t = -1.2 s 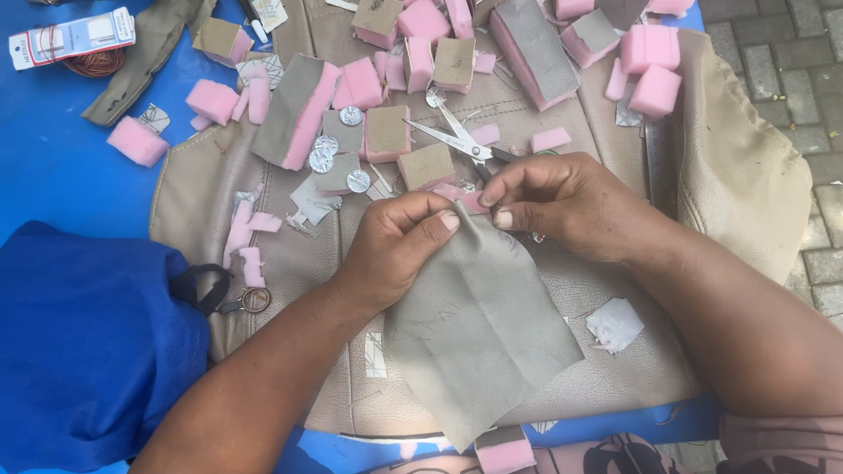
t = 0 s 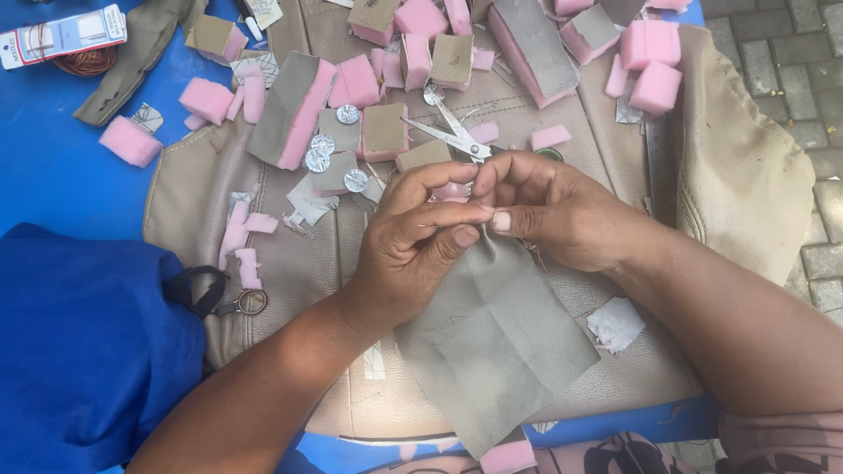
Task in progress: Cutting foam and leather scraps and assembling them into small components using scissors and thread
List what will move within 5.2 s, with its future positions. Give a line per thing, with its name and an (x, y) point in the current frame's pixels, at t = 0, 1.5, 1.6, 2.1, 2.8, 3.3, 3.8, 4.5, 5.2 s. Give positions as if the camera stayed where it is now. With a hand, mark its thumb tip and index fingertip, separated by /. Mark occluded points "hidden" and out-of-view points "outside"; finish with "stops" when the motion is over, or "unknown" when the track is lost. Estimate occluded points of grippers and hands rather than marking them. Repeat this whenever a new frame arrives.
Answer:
grey leather piece: (493, 336) (504, 307) (500, 308) (519, 283) (500, 325) (490, 290) (496, 298) (461, 329) (463, 325)
sewing needle with thread: (477, 211) (393, 229) (458, 238) (441, 192) (470, 215) (523, 172) (518, 184) (531, 177) (482, 206)
left hand: (472, 228)/(489, 211) (408, 233)/(442, 236) (370, 207)/(412, 209) (400, 213)/(420, 202) (452, 214)/(451, 214) (398, 197)/(411, 198) (425, 215)/(422, 226) (447, 227)/(429, 240) (440, 220)/(460, 201)
right hand: (489, 223)/(474, 205) (514, 176)/(514, 155) (513, 182)/(512, 164) (536, 157)/(549, 151) (498, 221)/(498, 199) (511, 186)/(525, 171) (508, 197)/(522, 183) (548, 180)/(543, 156) (515, 206)/(502, 212)

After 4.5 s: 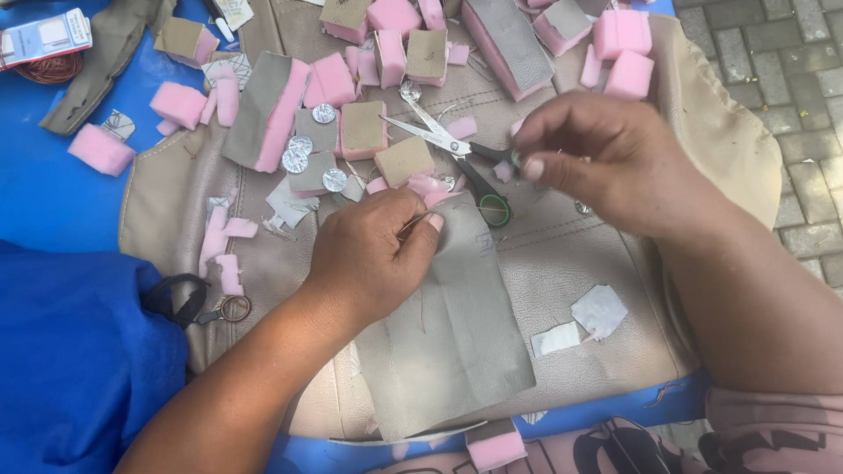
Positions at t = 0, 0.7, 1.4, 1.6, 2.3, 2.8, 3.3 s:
sewing needle with thread: (507, 169) (460, 200) (463, 233) (467, 210) (456, 194) (473, 224) (475, 206)
left hand: (428, 222)/(410, 236) (419, 215)/(438, 195) (453, 244)/(454, 243) (450, 243)/(446, 238) (423, 210)/(429, 208) (442, 214)/(446, 217) (416, 211)/(436, 207)
right hand: (524, 170)/(518, 147) (493, 198)/(480, 204) (476, 218)/(464, 201) (498, 197)/(476, 162) (493, 209)/(470, 186) (493, 220)/(471, 201) (494, 209)/(493, 208)

